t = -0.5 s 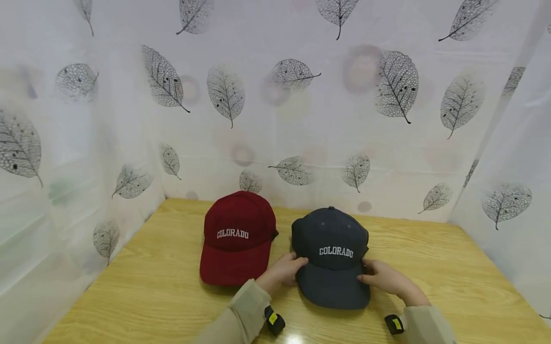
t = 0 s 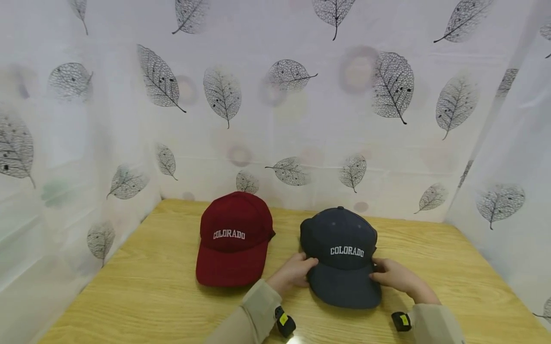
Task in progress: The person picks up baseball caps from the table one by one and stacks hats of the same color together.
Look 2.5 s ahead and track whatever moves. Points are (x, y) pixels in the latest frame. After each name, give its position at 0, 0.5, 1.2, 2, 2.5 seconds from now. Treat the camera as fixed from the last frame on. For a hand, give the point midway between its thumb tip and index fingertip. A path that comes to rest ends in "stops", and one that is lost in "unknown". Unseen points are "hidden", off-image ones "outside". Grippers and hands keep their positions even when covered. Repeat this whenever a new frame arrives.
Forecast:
left hand: (312, 258) (313, 258) (237, 244) (215, 252) unknown

